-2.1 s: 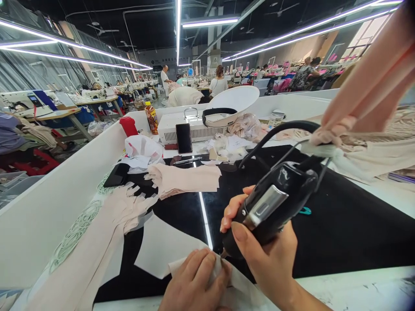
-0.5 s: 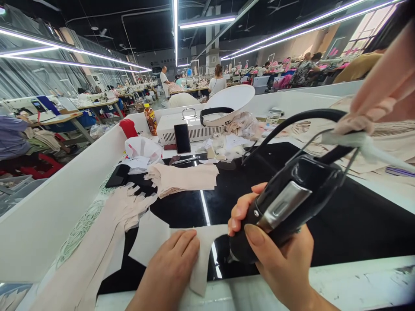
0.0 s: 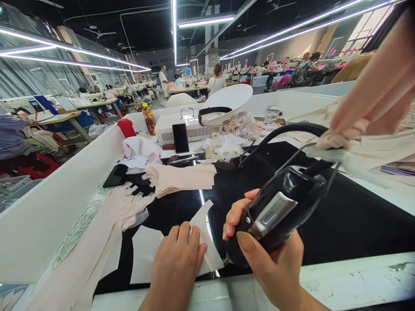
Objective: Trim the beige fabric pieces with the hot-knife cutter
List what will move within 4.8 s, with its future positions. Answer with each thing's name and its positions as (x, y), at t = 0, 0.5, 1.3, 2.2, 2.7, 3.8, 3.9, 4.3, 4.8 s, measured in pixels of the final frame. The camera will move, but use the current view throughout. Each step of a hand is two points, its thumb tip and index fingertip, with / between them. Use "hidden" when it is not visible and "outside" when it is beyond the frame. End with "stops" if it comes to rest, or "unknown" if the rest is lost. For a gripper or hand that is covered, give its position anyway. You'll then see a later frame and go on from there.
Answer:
black hot-knife cutter: (276, 214) (278, 214) (279, 204) (257, 196) (257, 199) (265, 198) (262, 198) (259, 200) (259, 202)
beige fabric piece: (176, 251) (177, 252) (179, 255) (180, 260) (184, 266) (188, 266) (188, 269) (191, 273) (191, 275)
left hand: (197, 240)/(196, 236) (209, 263)/(213, 264) (212, 271)/(222, 261) (219, 281)/(225, 266) (225, 294)/(227, 270) (215, 271)/(216, 255) (216, 273)/(217, 257) (217, 275)/(220, 258) (205, 242)/(214, 246)
right hand: (237, 222)/(248, 214) (232, 224)/(249, 215) (237, 217)/(250, 194) (223, 206)/(237, 187) (221, 208)/(236, 189) (229, 208)/(241, 189) (227, 207)/(240, 189) (221, 207)/(237, 191) (217, 211)/(236, 191)

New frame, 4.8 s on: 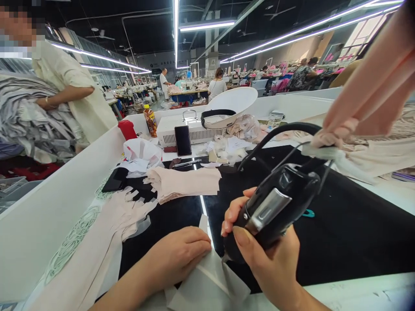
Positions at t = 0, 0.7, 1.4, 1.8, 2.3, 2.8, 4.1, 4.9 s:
black hot-knife cutter: (271, 211) (270, 206) (269, 207) (266, 207) (263, 209) (240, 193) (229, 191) (222, 182)
beige fabric piece: (196, 287) (199, 283) (200, 287) (201, 290) (205, 295) (203, 287) (199, 275) (200, 274)
left hand: (210, 251)/(219, 254) (213, 282)/(215, 262) (213, 296)/(217, 265) (214, 298)/(220, 267) (218, 305)/(224, 273) (217, 295)/(221, 266) (202, 256)/(211, 247) (203, 259)/(208, 248)
right hand: (226, 219)/(245, 199) (225, 225)/(245, 205) (228, 225)/(247, 214) (226, 217)/(246, 208) (227, 214)/(243, 205) (216, 203)/(234, 189) (212, 202)/(228, 188) (210, 192)/(225, 179)

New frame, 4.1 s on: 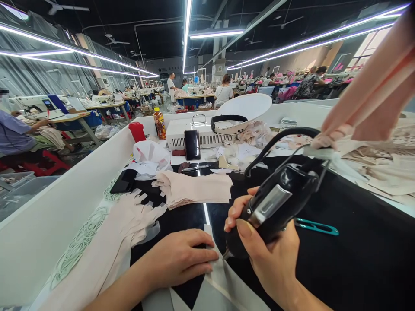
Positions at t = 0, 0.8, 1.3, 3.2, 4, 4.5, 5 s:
black hot-knife cutter: (272, 207) (259, 196) (251, 192) (370, 173) stops
beige fabric piece: (211, 290) (211, 290) (211, 289) outside (192, 244) (200, 186) (197, 190)
right hand: (232, 212)/(250, 199) (228, 201)/(246, 188) (224, 197)/(239, 192) (248, 255)/(231, 257) (195, 223)/(199, 223) (219, 173)/(217, 168) (212, 200)/(207, 194)

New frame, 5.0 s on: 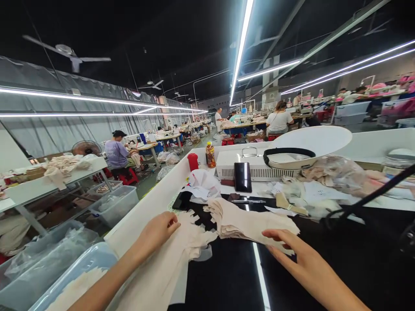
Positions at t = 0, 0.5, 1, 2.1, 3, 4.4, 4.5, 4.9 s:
black hot-knife cutter: (407, 251) (407, 251) (407, 251) (407, 251) (407, 251) (379, 248) (381, 248) (357, 240)
beige fabric piece: (162, 263) (158, 274) (161, 267) outside outside outside outside outside
left hand: (184, 221)/(181, 220) (174, 233)/(171, 230) (170, 225)/(166, 233) (259, 292)/(249, 301) (272, 305)/(284, 303) outside outside outside
right hand: (268, 241)/(262, 234) (248, 271)/(243, 274) (244, 295)/(238, 296) outside outside (323, 238)/(347, 239) (321, 239)/(342, 237) (306, 233)/(323, 224)

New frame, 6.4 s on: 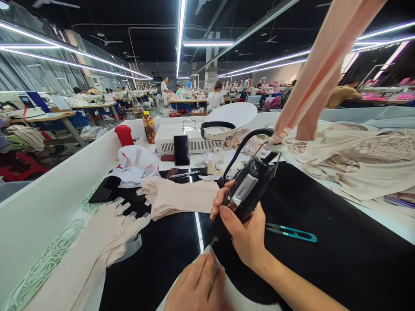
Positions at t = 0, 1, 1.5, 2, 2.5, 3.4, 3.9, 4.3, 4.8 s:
black hot-knife cutter: (244, 195) (244, 196) (240, 196) (240, 201) (241, 200) (313, 223) (320, 236) (316, 237) (329, 248)
beige fabric piece: (213, 292) (212, 293) (212, 294) (211, 295) (212, 296) (180, 286) (181, 284) (177, 286) (178, 287)
left hand: (226, 292)/(221, 270) (217, 287)/(220, 270) (220, 290)/(220, 270) (226, 295)/(221, 269) (226, 296)/(221, 269) (217, 303)/(216, 275) outside/(240, 292) outside/(239, 294) outside/(240, 294)
right hand: (216, 202)/(227, 193) (214, 203)/(227, 195) (212, 204)/(224, 194) (211, 209)/(222, 202) (213, 209)/(223, 199) (277, 232)/(279, 206) (288, 249)/(284, 222) (283, 250)/(280, 226) (286, 257)/(284, 226)

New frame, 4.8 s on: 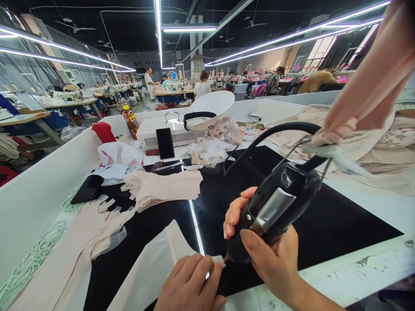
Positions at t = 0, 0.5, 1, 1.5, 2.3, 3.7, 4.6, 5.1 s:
black hot-knife cutter: (274, 212) (276, 215) (275, 213) (255, 209) (257, 206) (266, 218) (265, 207) (252, 199)
left hand: (226, 295)/(219, 265) (213, 288)/(211, 265) (209, 291)/(207, 264) (217, 301)/(213, 269) (210, 296)/(209, 267) (207, 289)/(207, 264) (159, 272)/(173, 256) unknown
right hand: (238, 224)/(242, 200) (240, 230)/(244, 203) (241, 227)/(246, 198) (222, 227)/(229, 199) (226, 218)/(234, 196) (230, 229)/(238, 203) (234, 219)/(240, 195) (224, 211)/(232, 190)

